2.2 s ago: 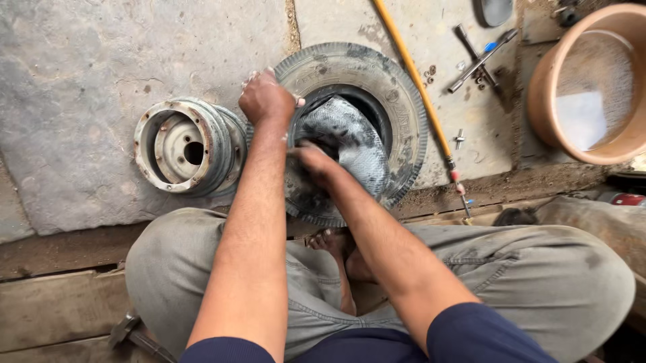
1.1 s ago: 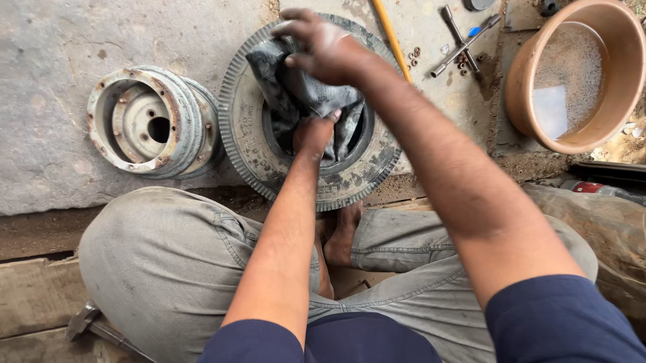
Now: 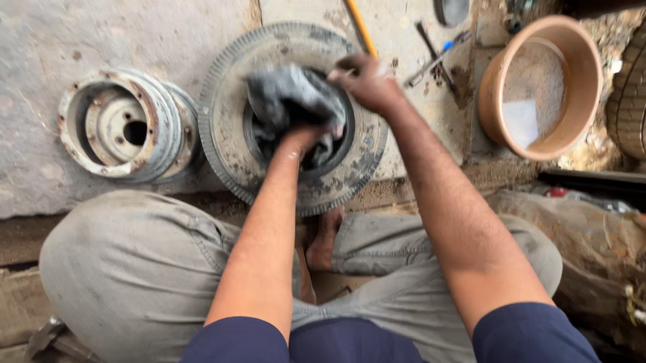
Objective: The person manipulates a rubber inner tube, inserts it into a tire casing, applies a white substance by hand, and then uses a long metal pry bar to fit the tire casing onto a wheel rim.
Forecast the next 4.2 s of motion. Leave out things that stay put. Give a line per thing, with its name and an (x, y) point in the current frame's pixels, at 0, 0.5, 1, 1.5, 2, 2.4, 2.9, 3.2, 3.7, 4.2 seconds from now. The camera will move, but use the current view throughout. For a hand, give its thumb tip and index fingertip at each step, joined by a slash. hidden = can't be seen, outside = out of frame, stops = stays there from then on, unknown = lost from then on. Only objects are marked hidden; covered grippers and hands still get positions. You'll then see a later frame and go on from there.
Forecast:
dusty rubber tire: (294, 119) (294, 117) (295, 113) (295, 106) (305, 115) stops
powdered black inner tube: (293, 103) (297, 110) (298, 105) (304, 93) (314, 101) (316, 98) (315, 103) (313, 100) (314, 95) (327, 97)
left hand: (338, 123)/(331, 124) (355, 109)/(335, 121) (367, 162)/(339, 138) (315, 167)/(308, 143) (311, 189)/(300, 160) (344, 126)/(320, 124) (336, 139)/(320, 138) (325, 96)/(303, 107) (325, 96)/(326, 97) (346, 116)/(333, 114)
right hand: (330, 76)/(339, 66) (358, 102)/(376, 83) (354, 85)/(370, 70) (333, 87)/(353, 72) (335, 103)/(351, 83) (340, 90)/(353, 75) (351, 100)/(373, 56) (341, 97)/(384, 57) (341, 101)/(384, 59) (359, 93)/(383, 51)

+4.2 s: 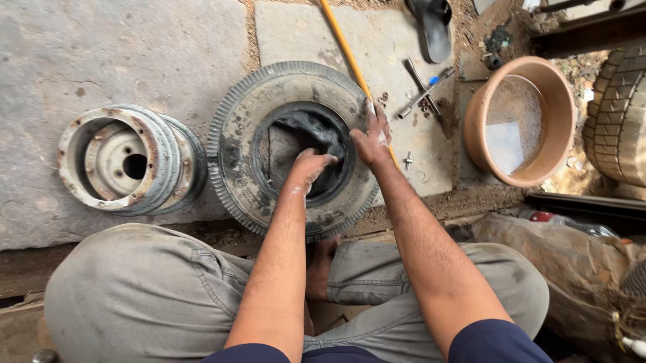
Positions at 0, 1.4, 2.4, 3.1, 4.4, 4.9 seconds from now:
powdered black inner tube: (319, 135) (330, 160) hidden hidden hidden hidden
left hand: (337, 151)/(324, 149) (273, 123)/(246, 73) (282, 187)/(280, 176) (313, 193)/(288, 180) (316, 193)/(285, 174) (294, 182)/(292, 174)
right hand: (349, 131)/(370, 93) (312, 128)/(329, 67) (313, 169)/(314, 168) (414, 138)/(414, 138) (400, 156)/(398, 159) (333, 128)/(333, 127)

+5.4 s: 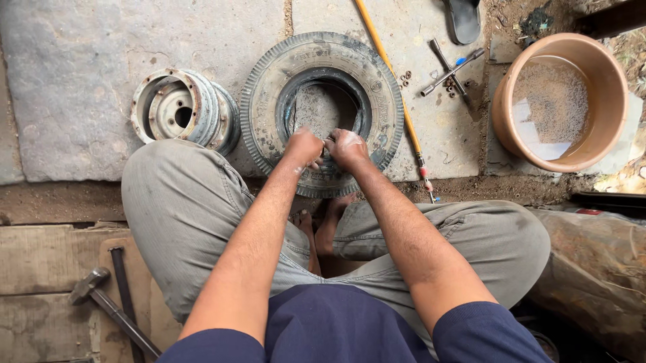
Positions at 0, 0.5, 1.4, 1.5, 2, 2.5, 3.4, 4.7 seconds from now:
left hand: (317, 142)/(313, 134) (320, 148)/(310, 135) (322, 152)/(324, 137) (321, 153)/(323, 137) (321, 154)/(324, 139) (322, 152)/(324, 139) (324, 152)/(323, 138) (323, 156)/(323, 150)
right hand: (324, 142)/(333, 139) (324, 146)/(331, 143) (336, 132)/(335, 130) (335, 133)/(334, 131) (331, 133)/(344, 140) (333, 140)/(341, 140) (329, 134)/(342, 128) (413, 98)/(419, 93)

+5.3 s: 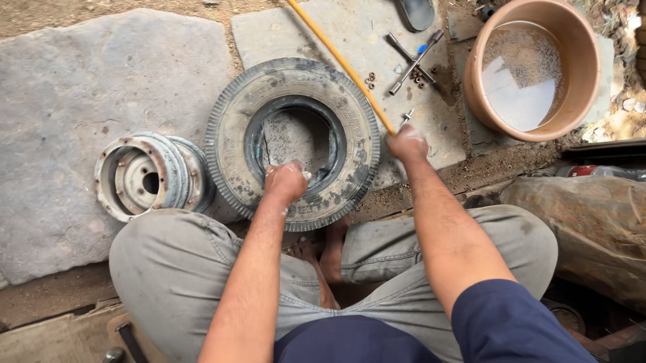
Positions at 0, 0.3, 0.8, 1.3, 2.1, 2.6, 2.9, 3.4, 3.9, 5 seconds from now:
yellow air hose with nozzle: (355, 79) (401, 76) (371, 81) (379, 89) (387, 95) (389, 96) (387, 95) (387, 93) (392, 81) (370, 88)
left hand: (302, 178)/(299, 173) (311, 181)/(308, 166) (317, 155)/(316, 173) (322, 154)/(318, 176) (325, 163)/(321, 175) (324, 163)/(319, 177) (323, 162)/(317, 176) (324, 162)/(315, 173) (326, 171)/(311, 166) (308, 158)/(313, 172)
right hand: (388, 136)/(398, 136) (389, 76)/(393, 85) (364, 46)/(373, 64) (380, 59)/(389, 80) (390, 66)/(396, 83) (394, 64)/(400, 85) (392, 64)/(397, 82) (388, 62)/(394, 79) (395, 45)/(399, 61) (373, 52)/(375, 70)

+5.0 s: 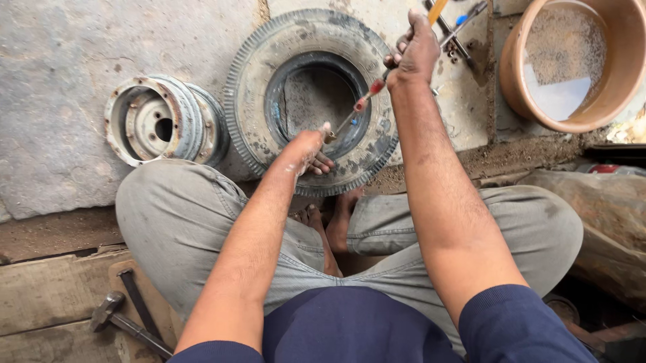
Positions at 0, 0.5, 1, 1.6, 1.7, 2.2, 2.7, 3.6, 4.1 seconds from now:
yellow air hose with nozzle: (406, 52) (394, 52) (384, 53) (389, 43) (414, 34) (479, 70) (458, 61) stops
left hand: (327, 125)/(328, 141) (324, 133)/(329, 147) (325, 143)/(331, 152) (329, 133)/(331, 146) (323, 130)/(306, 122) (277, 118)/(235, 77) (321, 183)/(311, 134) (279, 95)/(226, 58) (183, 122)/(179, 118)
right hand: (412, 15)/(412, 35) (401, 16)/(400, 37) (388, 18)/(388, 37) outside/(394, 17) outside/(415, 6) (475, 72)/(499, 67) (365, 187)/(346, 136) (374, 184)/(346, 136) (372, 177)/(343, 120)

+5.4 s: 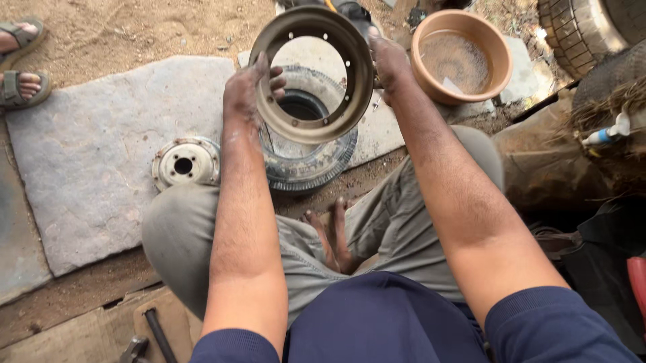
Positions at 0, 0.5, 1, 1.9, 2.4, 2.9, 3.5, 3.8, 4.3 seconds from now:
ring-shaped wheel rim half: (311, 75) (296, 101) (287, 69) hidden hidden (310, 103) (316, 26) (304, 5) (247, 15)
long metal pry bar: hidden hidden hidden hidden hidden hidden hidden (492, 204) (325, 4)
left hand: (260, 58)/(271, 64) (252, 90)/(257, 102) (244, 51)/(265, 62) unknown
right hand: (376, 26)/(369, 37) (319, 78)/(321, 87) (292, 114)/(298, 83) (461, 197)/(461, 197) (476, 320)/(479, 326) (485, 312)/(500, 322) (502, 312)/(509, 303) (517, 230)/(510, 213) (345, 40)/(340, 54)

